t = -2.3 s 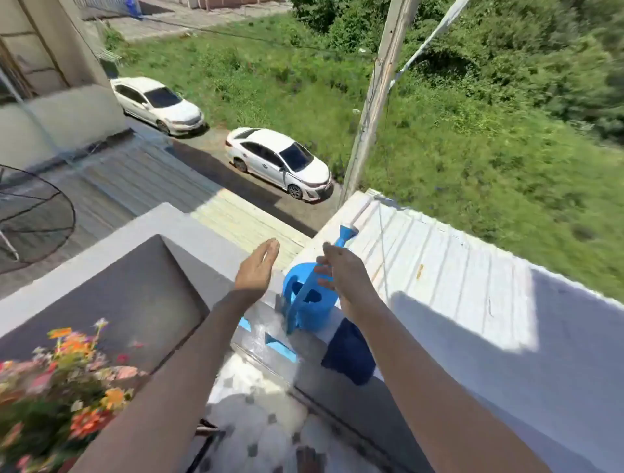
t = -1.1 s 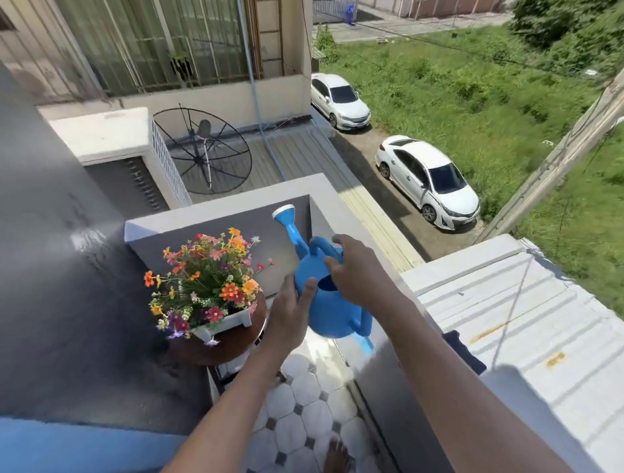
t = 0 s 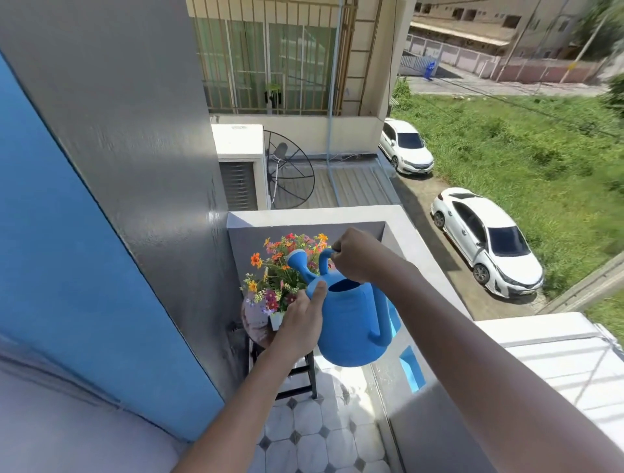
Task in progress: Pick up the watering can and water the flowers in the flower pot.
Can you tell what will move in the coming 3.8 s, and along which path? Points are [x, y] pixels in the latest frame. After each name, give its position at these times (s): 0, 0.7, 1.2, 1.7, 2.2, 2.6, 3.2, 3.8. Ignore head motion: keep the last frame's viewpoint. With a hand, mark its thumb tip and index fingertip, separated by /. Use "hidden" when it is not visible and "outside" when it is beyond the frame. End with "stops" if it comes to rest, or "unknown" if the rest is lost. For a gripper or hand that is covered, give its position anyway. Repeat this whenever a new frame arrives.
blue watering can: [349, 314] [361, 309] [388, 315] [380, 330] [351, 367] [361, 381] [386, 373] [347, 340]
left hand: [322, 278]/[324, 293] [337, 273]/[336, 291] [364, 275]/[358, 290] [355, 288]/[349, 300] [322, 323]/[320, 334] [333, 335]/[329, 347] [366, 325]/[352, 322] [327, 295]/[324, 309]
right hand: [340, 252]/[341, 263] [353, 249]/[353, 260] [381, 254]/[379, 260] [372, 264]/[370, 275] [336, 288]/[338, 304] [350, 301]/[349, 314] [385, 298]/[384, 307] [348, 270]/[348, 287]

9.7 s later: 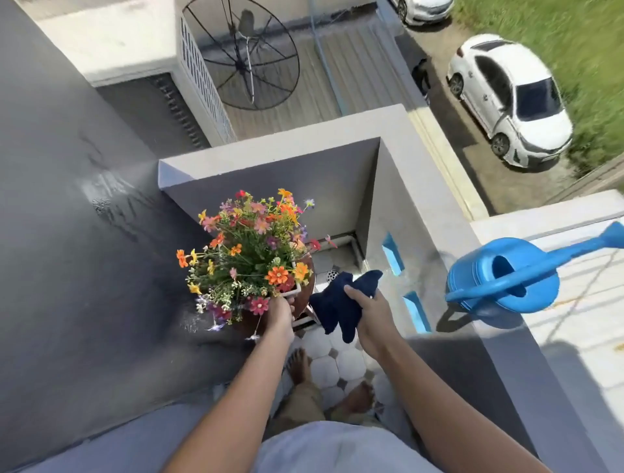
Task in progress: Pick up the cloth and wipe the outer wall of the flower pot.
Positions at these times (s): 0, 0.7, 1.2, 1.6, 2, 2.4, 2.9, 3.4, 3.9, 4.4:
white pot of colorful flowers: [253, 261] [249, 243] [266, 178] [258, 147] [240, 110] [250, 114] [261, 134] [229, 109] [240, 115] [233, 123]
dark blue cloth: [341, 303] [314, 283] [324, 254] [362, 214] [323, 233] [359, 217] [369, 208] [334, 190] [311, 253] [356, 184]
left hand: [279, 301]/[293, 298] [258, 279]/[266, 281] [264, 248]/[279, 257] [271, 244]/[284, 258] [257, 212]/[269, 223] [269, 221]/[289, 235] [275, 236]/[300, 251] [260, 213]/[281, 224] [248, 212]/[267, 224] [252, 223]/[269, 239]
right hand: [346, 289]/[350, 283] [324, 279]/[322, 273] [315, 250]/[319, 243] [371, 151]/[372, 154] [317, 230]/[329, 250] [389, 158]/[381, 175] [391, 168]/[375, 179] [342, 168]/[321, 184] [335, 206]/[325, 242] [383, 138]/[373, 144]

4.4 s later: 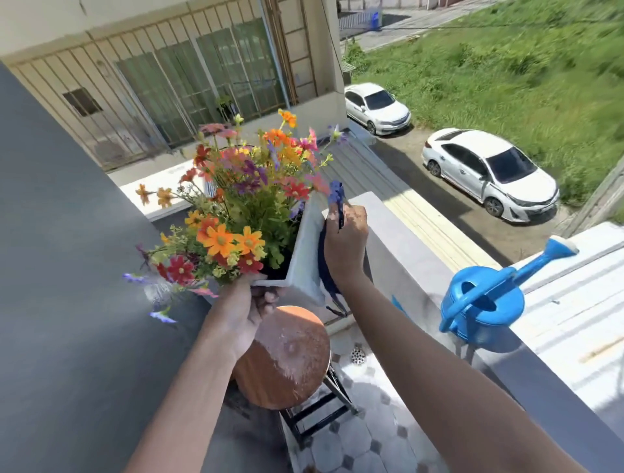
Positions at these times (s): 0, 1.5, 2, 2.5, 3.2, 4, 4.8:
white pot of colorful flowers: [246, 224] [265, 229] [273, 212] [256, 221] [246, 216] [238, 211] [248, 219]
dark blue cloth: [330, 244] [347, 287] [323, 292] [299, 299] [304, 269] [299, 276] [324, 264]
left hand: [262, 276]/[273, 281] [215, 258]/[219, 274] [224, 241]/[239, 262] [258, 266]/[265, 273] [251, 263]/[263, 267] [253, 261]/[260, 264] [259, 273]/[275, 278]
right hand: [339, 212]/[335, 217] [324, 233]/[336, 235] [323, 244]/[327, 254] [293, 254]/[301, 267] [308, 221]/[301, 239] [313, 213]/[303, 217] [327, 206]/[327, 226]

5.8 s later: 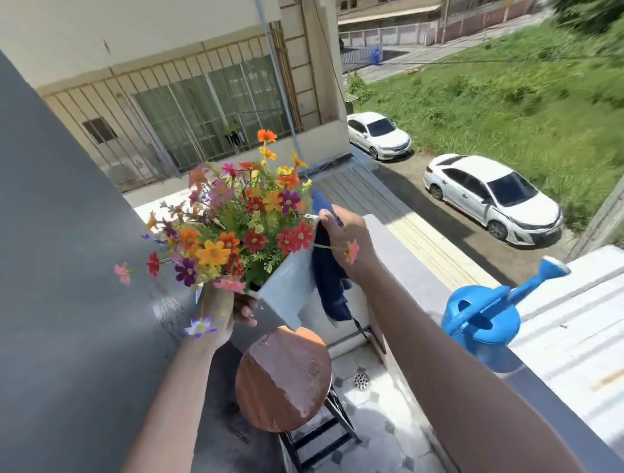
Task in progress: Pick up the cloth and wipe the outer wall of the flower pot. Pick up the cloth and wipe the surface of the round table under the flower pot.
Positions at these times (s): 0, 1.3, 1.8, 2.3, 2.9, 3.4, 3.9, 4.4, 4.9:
white pot of colorful flowers: [249, 239] [243, 230] [242, 239] [232, 240] [245, 246] [256, 250] [224, 243] [200, 257] [207, 274]
dark blue cloth: [330, 268] [305, 301] [326, 287] [301, 313] [325, 296] [345, 318] [308, 322] [258, 358] [259, 364]
left hand: [238, 281]/[257, 287] [275, 266]/[279, 281] [266, 278]/[279, 288] [249, 273]/[263, 284] [246, 296]/[249, 307] [229, 292]/[217, 298] [218, 288]/[223, 294] [206, 293]/[211, 293] [210, 301]/[214, 302]
right hand: [329, 209]/[341, 231] [295, 249]/[308, 260] [324, 219]/[317, 232] [306, 263]/[305, 275] [329, 231]/[338, 251] [322, 252]/[317, 242] [304, 286]/[302, 294] [257, 348]/[255, 341] [261, 381]/[252, 366]

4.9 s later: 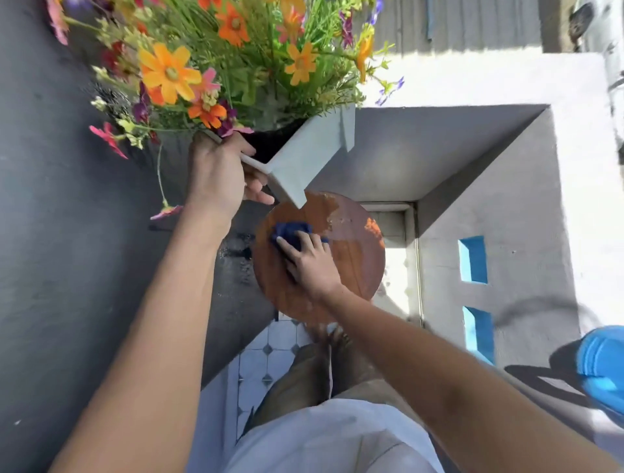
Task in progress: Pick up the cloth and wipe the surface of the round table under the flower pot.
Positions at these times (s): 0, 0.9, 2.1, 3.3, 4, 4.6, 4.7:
white pot of colorful flowers: [249, 83] [242, 99] [254, 123] [268, 127] [258, 113] [254, 96] [253, 93]
dark blue cloth: [293, 239] [276, 252] [344, 237] [326, 301] [282, 297] [293, 265] [277, 282]
left hand: [246, 149]/[253, 157] [235, 148]/[244, 160] [244, 170]/[254, 182] [255, 173]/[267, 187] [247, 160]/[256, 172] [246, 139]/[255, 148] [247, 135]/[256, 145]
right hand: [290, 261]/[282, 238] [274, 265]/[265, 246] [333, 245]/[334, 226] [322, 314]/[316, 297] [279, 316]/[268, 302] [288, 277]/[279, 260] [275, 298]/[262, 286]

